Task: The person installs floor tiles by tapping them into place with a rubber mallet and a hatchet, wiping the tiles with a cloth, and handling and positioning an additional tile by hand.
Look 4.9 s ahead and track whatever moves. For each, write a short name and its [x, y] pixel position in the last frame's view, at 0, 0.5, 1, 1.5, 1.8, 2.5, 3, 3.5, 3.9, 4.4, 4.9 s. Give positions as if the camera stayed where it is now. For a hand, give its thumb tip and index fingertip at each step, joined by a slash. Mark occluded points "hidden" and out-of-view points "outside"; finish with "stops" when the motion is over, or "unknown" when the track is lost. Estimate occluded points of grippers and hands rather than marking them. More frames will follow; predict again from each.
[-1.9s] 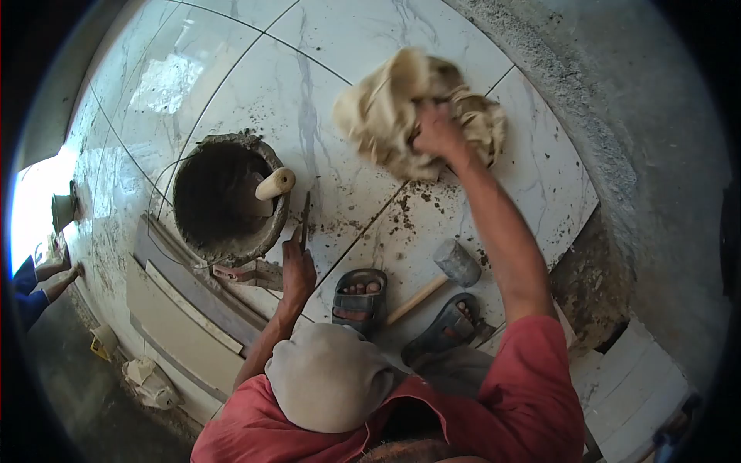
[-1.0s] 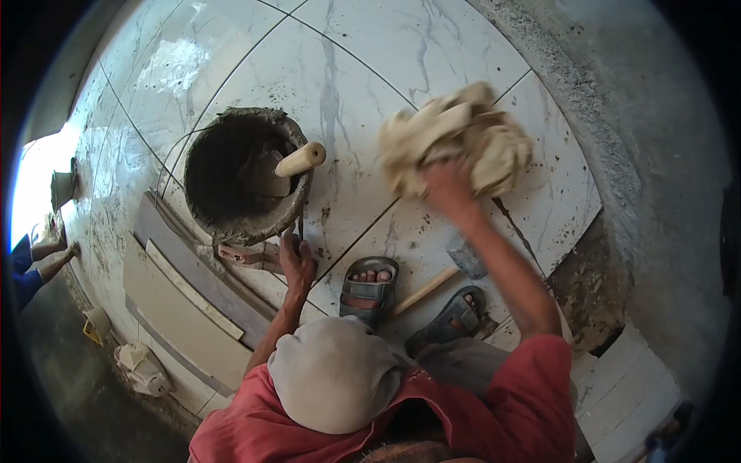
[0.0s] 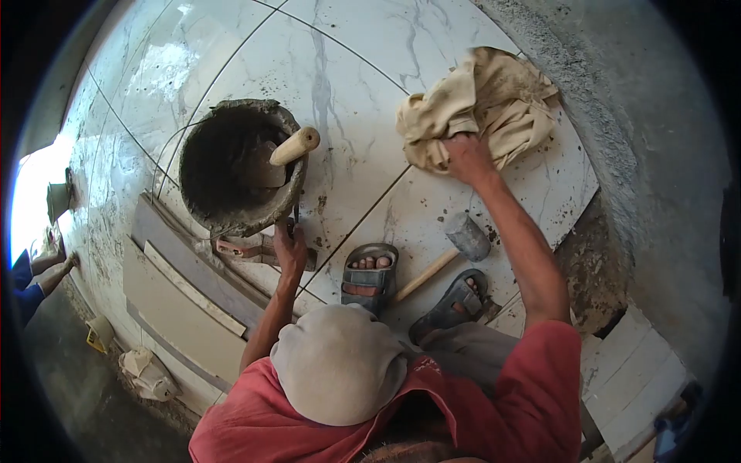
beige cloth: [477, 111] [423, 141] [471, 99] [525, 161] [571, 231] [542, 203] [478, 139] [551, 246] [483, 134] [521, 250] [537, 234]
left hand: [297, 227]/[290, 215] [300, 225]/[293, 209] [328, 222]/[319, 202] [384, 121]/[382, 98] [384, 120]/[380, 99] [387, 122]/[387, 100] [385, 122]/[386, 98] [385, 118]/[386, 97] [396, 134]/[389, 104] [391, 123]/[390, 101] [391, 123]/[389, 101]
right hand: [436, 160]/[442, 148] [403, 204]/[398, 188] [477, 82]/[488, 42] [501, 192]/[494, 180] [569, 247]/[567, 231] [509, 212]/[507, 195] [434, 117]/[435, 112] [540, 225]/[539, 207] [454, 143]/[458, 123] [539, 278]/[542, 269] [546, 259]/[549, 244]

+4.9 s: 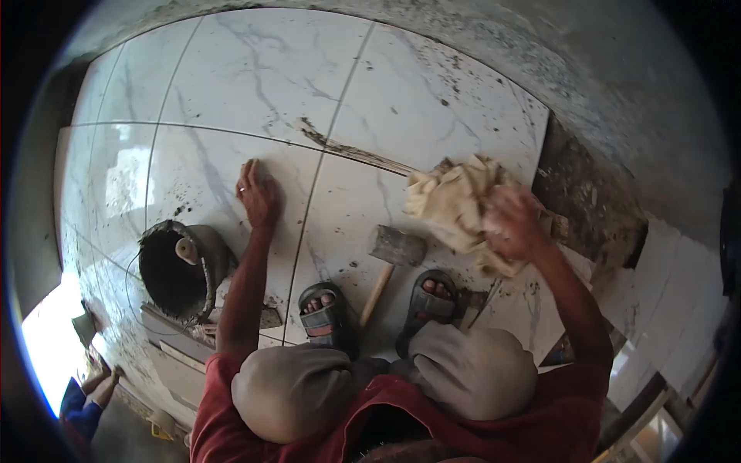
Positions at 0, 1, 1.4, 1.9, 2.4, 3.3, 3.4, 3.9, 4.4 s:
beige cloth: [468, 211] [359, 184] [393, 116] [322, 128] [432, 169] [512, 156] [526, 172] [492, 136] [456, 109]
left hand: [268, 178]/[256, 161] [253, 180]/[240, 164] [250, 179]/[238, 165] [248, 178]/[235, 164] [270, 171]/[254, 154] [291, 170]/[277, 147] [325, 166]/[316, 132] [329, 187]/[351, 135] [329, 185]/[352, 133]
right hand: [492, 235]/[488, 216] [333, 220]/[322, 208] [380, 76]/[384, 61] [277, 146]/[271, 137] [415, 181]/[410, 161] [511, 121]/[515, 106] [536, 138]/[539, 126] [514, 113]/[507, 99] [415, 74]/[420, 55]

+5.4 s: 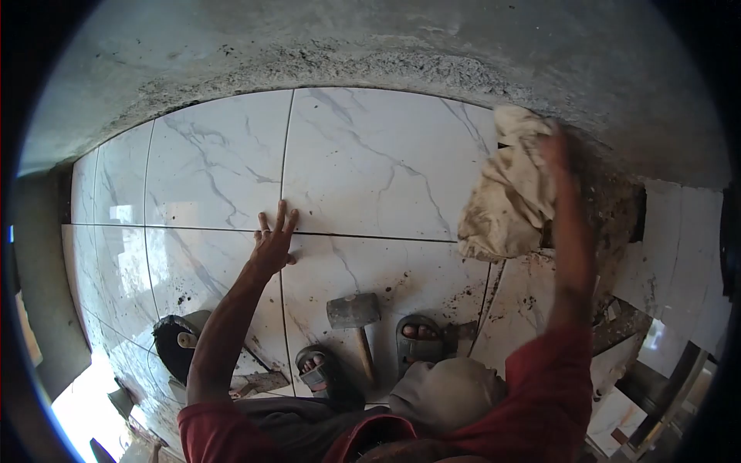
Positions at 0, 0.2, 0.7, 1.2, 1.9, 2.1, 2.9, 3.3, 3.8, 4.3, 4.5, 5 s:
beige cloth: [509, 188] [557, 151] [445, 193] [445, 190] [441, 164] [447, 145] [308, 125] [526, 158] [286, 187] [508, 162] [337, 137] [240, 163]
left hand: [292, 264]/[295, 212] [292, 264]/[295, 211] [291, 265]/[295, 213] [292, 264]/[296, 212] [289, 263]/[293, 213] [290, 262]/[293, 213] [291, 261]/[293, 211] [290, 263]/[292, 213] [291, 263]/[297, 218] [291, 261]/[291, 212] [289, 262]/[285, 214] [286, 261]/[237, 238]
right hand: [539, 139]/[544, 126] [616, 141]/[615, 123] [482, 191]/[483, 181] [466, 240]/[455, 208] [439, 212]/[450, 164] [454, 171]/[469, 137] [297, 139]/[303, 117] [534, 151]/[544, 134] [295, 196]/[282, 172] [516, 162]/[526, 143] [358, 131]/[357, 99] [245, 184]/[234, 175]

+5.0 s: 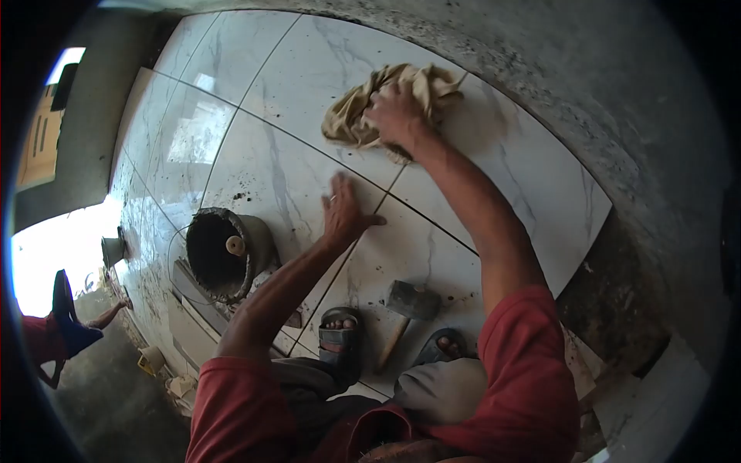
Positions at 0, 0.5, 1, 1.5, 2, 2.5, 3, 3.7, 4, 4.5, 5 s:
beige cloth: [388, 108] [534, 285] [445, 200] [560, 323] [518, 264] [543, 315] [535, 321] [414, 199] [478, 231] [520, 290] [611, 271]
left hand: [382, 224]/[345, 174] [370, 227]/[395, 187] [367, 226]/[385, 190] [366, 227]/[394, 192] stops
right hand: [383, 130]/[375, 114] [527, 309]/[524, 301] [429, 221]/[428, 202] [546, 325]/[553, 307] [506, 287]/[509, 269] [514, 339]/[522, 326] [516, 335]/[523, 325] [420, 210]/[430, 187] [487, 251]/[496, 232] [499, 325]/[509, 310] [617, 265]/[631, 257]

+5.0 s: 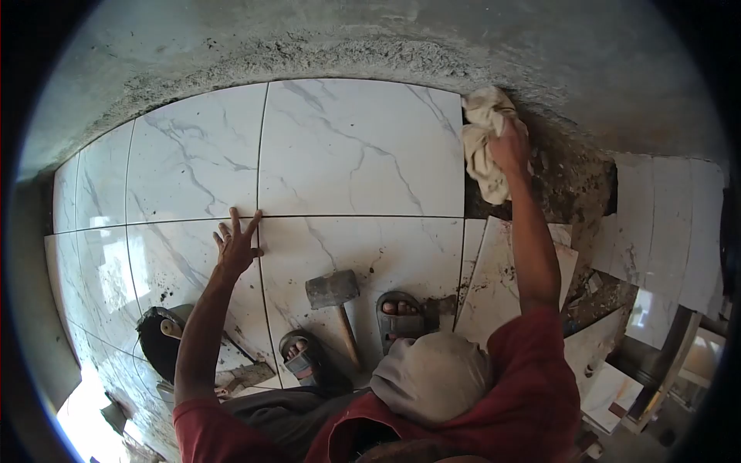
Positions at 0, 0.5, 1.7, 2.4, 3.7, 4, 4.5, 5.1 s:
beige cloth: [491, 144] [383, 144] [488, 101] [336, 125] stops
right hand: [491, 134]/[499, 118] [367, 146]/[368, 137] [524, 91]/[536, 84] [416, 188]/[430, 164] [417, 241]/[422, 239] [414, 372]/[407, 362] outside/[461, 445] outside

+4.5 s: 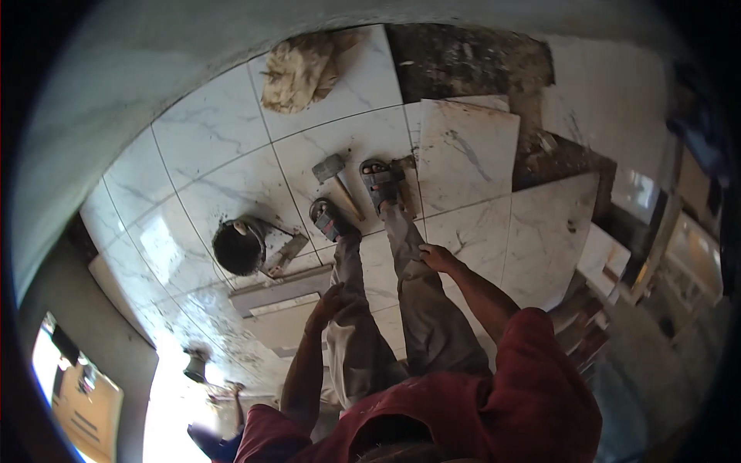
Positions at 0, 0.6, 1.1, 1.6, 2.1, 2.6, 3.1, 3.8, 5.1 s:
left hand: [343, 298]/[346, 287] [346, 331]/[344, 317] [361, 347]/[357, 334] [406, 335]/[399, 324] [413, 371]/[409, 363] [414, 408]/[408, 399] [455, 424]/[455, 418] [525, 409]/[523, 402] [491, 427]/[491, 419]
right hand: [420, 254]/[420, 245] [432, 317]/[435, 311] [469, 286]/[467, 277] [509, 287]/[506, 286] [506, 284]/[502, 276] [540, 367]/[536, 358] [532, 346]/[528, 334] [601, 293]/[597, 285] [570, 367]/[567, 355]

